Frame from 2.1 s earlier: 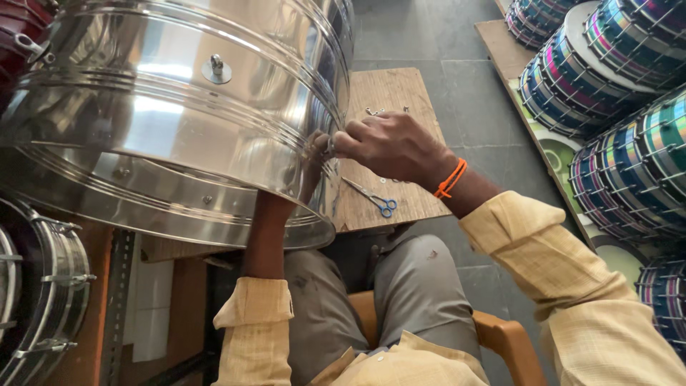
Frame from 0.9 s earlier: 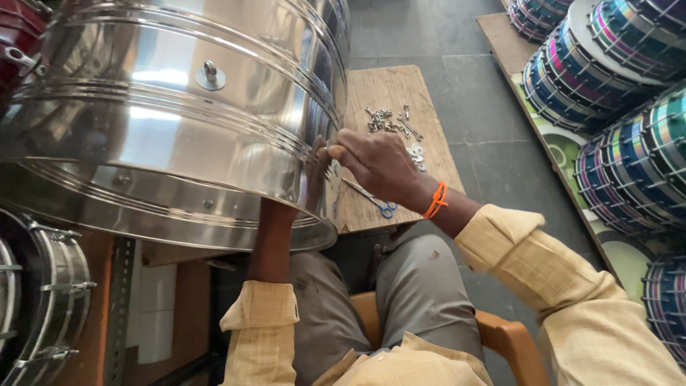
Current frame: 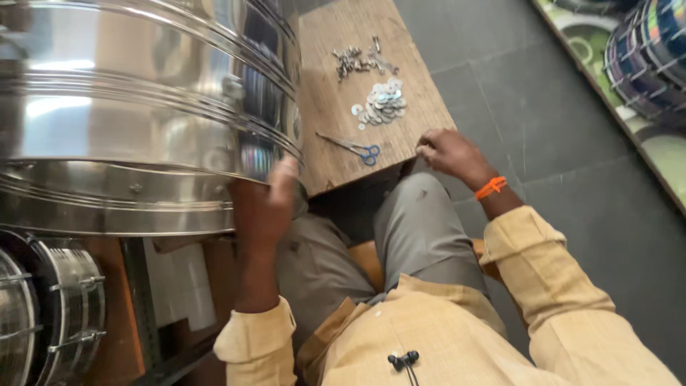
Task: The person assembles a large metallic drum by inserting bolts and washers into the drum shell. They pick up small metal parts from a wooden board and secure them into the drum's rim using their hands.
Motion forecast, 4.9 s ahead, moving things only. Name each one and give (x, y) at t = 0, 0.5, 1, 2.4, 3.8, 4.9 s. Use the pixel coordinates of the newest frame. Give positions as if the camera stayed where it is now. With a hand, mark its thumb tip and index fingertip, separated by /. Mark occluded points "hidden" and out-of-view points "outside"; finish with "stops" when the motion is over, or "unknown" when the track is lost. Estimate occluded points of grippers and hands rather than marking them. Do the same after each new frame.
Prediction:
large steel drum shell: (145, 107) (174, 90) (188, 33) (184, 47) (94, 120) (94, 120)
left hand: (289, 161)/(275, 157) (273, 140)/(262, 140) (298, 172)/(287, 170) (294, 204)/(284, 185) (354, 228)/(351, 221) (359, 230)/(355, 227)
right hand: (418, 150)/(419, 150) (413, 142)/(413, 143) (395, 74)/(390, 68) (378, 32)/(377, 27) (359, 219)/(358, 215) (370, 220)/(369, 219)

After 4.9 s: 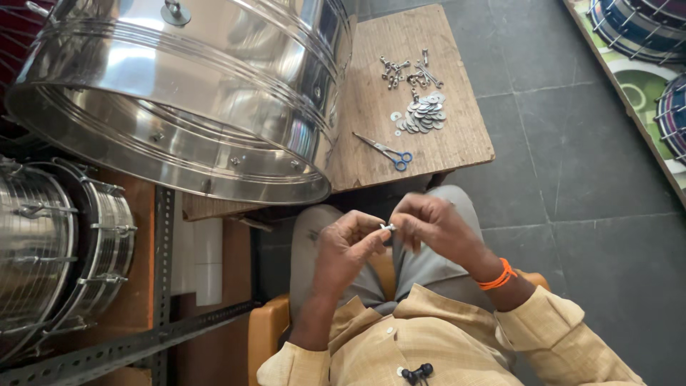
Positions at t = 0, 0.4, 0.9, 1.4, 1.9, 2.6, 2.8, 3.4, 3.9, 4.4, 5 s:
steel eye bolt: (387, 227) (391, 228) (385, 220) (387, 220) (383, 218) (384, 221) (390, 216) (384, 220) (390, 215) (409, 204) (449, 171)
left hand: (385, 233)/(381, 230) (388, 232)/(385, 228) (381, 226)/(381, 221) (383, 227)/(382, 221) (383, 223)/(381, 219) (382, 225)/(382, 221) (379, 223)/(381, 221) (381, 222)/(382, 221) (381, 212)/(387, 213) (399, 204)/(403, 204) (396, 167)/(400, 173)
right hand: (396, 225)/(396, 224) (399, 221)/(398, 223) (396, 227)/(397, 224) (398, 221)/(395, 218) (394, 221)/(393, 217) (392, 221)/(393, 219) (394, 222)/(394, 211) (392, 220)/(392, 219) (395, 214)/(397, 212) (412, 207)/(415, 204) (446, 176)/(449, 173)

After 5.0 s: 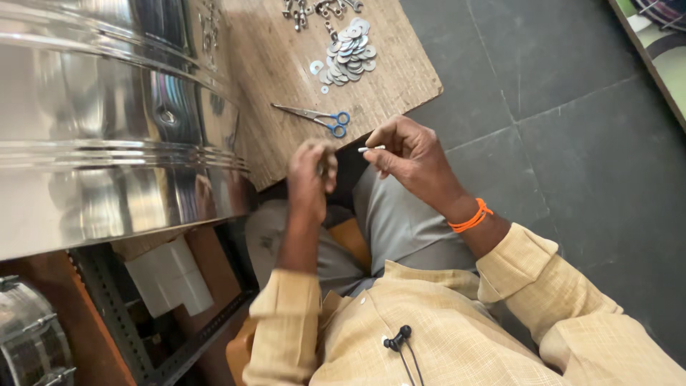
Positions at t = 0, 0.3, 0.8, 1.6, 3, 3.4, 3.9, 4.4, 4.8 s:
large steel drum shell: (118, 118) (118, 118) (118, 118) (118, 118) (118, 118) (118, 118) (118, 118) (118, 118) (61, 139)
blue-handled scissors: (316, 116) (316, 116) (316, 116) (316, 116) (316, 116) (316, 116) (316, 116) (316, 116) (300, 126)
steel eye bolt: (372, 149) (380, 134) (397, 118) (363, 155) (133, 198) (66, 234) (75, 231) (308, 129) (305, 131)
large flat metal washer: hidden hidden hidden (346, 145) (130, 200) (62, 235) (72, 233) (307, 129) (305, 131)
left hand: (321, 146)/(329, 151) (369, 79)/(368, 59) (375, 56)/(370, 56) (332, 139)/(332, 145) (251, 285)/(245, 266) (200, 270)/(198, 251) (182, 257)/(183, 244) (159, 269)/(177, 272) (96, 273)/(120, 247)
right hand: (369, 155)/(372, 151) (374, 150)/(378, 148) (380, 145)/(384, 141) (371, 145)/(371, 140) (193, 143)/(191, 133) (175, 150)/(166, 140) (183, 142)/(179, 134) (327, 111)/(327, 104) (314, 151)/(311, 135)

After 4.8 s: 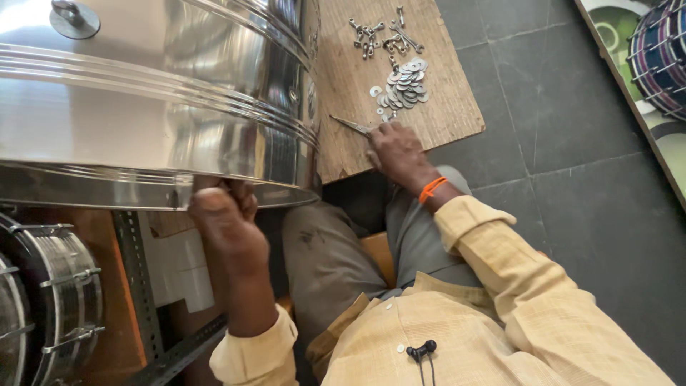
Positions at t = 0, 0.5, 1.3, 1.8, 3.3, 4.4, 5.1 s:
large steel drum shell: (155, 99) (142, 77) (147, 93) (138, 97) (124, 73) (114, 84) (117, 88)
blue-handled scissors: (360, 129) (355, 143) (345, 97) (298, 104) (338, 91) (324, 95) (312, 98)
left hand: (216, 184)/(231, 173) (273, 138)/(269, 129) (271, 146)/(262, 127) (278, 153)/(262, 126) (287, 141)/(281, 120) (276, 158)/(269, 130) (274, 151)/(269, 133)
right hand: (374, 149)/(374, 134) (373, 151)/(371, 135) (374, 107)/(361, 91) (339, 117)/(348, 113) (367, 107)/(351, 88) (350, 97)/(348, 105) (344, 117)/(326, 100)

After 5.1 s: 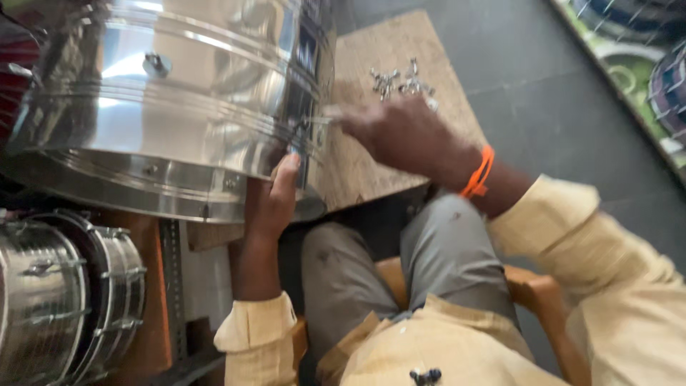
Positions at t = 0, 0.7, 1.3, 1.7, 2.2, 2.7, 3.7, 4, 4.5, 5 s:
large steel drum shell: (174, 107) (165, 112) (175, 103) (163, 112) (164, 124) (167, 126) (184, 114) (203, 116) stops
blue-handled scissors: (327, 119) (311, 112) (333, 135) (293, 127) (292, 132) (259, 128) (384, 135) (362, 134) (372, 142) (372, 142)
large flat metal washer: (397, 147) (397, 147) (397, 147) (397, 147) (397, 147) hidden hidden hidden (400, 145) (402, 132)
left hand: (291, 160)/(288, 146) (293, 154)/(284, 132) (296, 154)/(289, 136) (294, 153)/(288, 136) (293, 157)/(282, 129) (300, 156)/(291, 132) (269, 183)/(278, 198) (276, 242)/(283, 223) (273, 237)/(278, 234) (271, 240)/(278, 235)
right hand: (349, 129)/(335, 115) (341, 99)/(337, 99) (350, 143)/(348, 118) (349, 120)/(348, 111) (330, 114)/(340, 115) (351, 114)/(336, 93) (405, 151)/(389, 139) (375, 166)/(365, 145) (412, 149)/(407, 141) (410, 138)/(408, 134)

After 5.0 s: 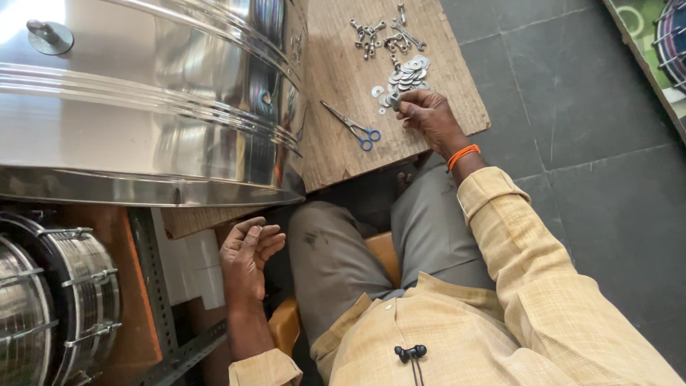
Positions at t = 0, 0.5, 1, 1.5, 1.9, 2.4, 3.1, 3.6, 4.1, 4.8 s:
steel eye bolt: (393, 100) (383, 105) (369, 136) (369, 141) (370, 139) (371, 143) (376, 139) (406, 111) (420, 99) (282, 92)
large flat metal washer: (393, 100) (383, 105) (367, 135) (367, 140) (369, 139) (368, 140) (372, 140) (404, 111) (419, 99) (256, 97)
left hand: (254, 227)/(261, 220) (342, 219)/(348, 215) (375, 144)/(368, 127) (379, 145)/(361, 143) (369, 148)/(370, 133) (367, 139)/(366, 139) (363, 138)/(367, 139) (363, 102)/(368, 109) (346, 194)/(353, 179) (262, 231)/(261, 219)
right hand: (403, 104)/(400, 100) (389, 111)/(387, 105) (378, 140)/(377, 129) (377, 142)/(373, 135) (381, 136)/(376, 130) (374, 152)/(365, 125) (379, 147)/(370, 129) (405, 121)/(403, 103) (417, 102)/(413, 86) (288, 103)/(278, 78)

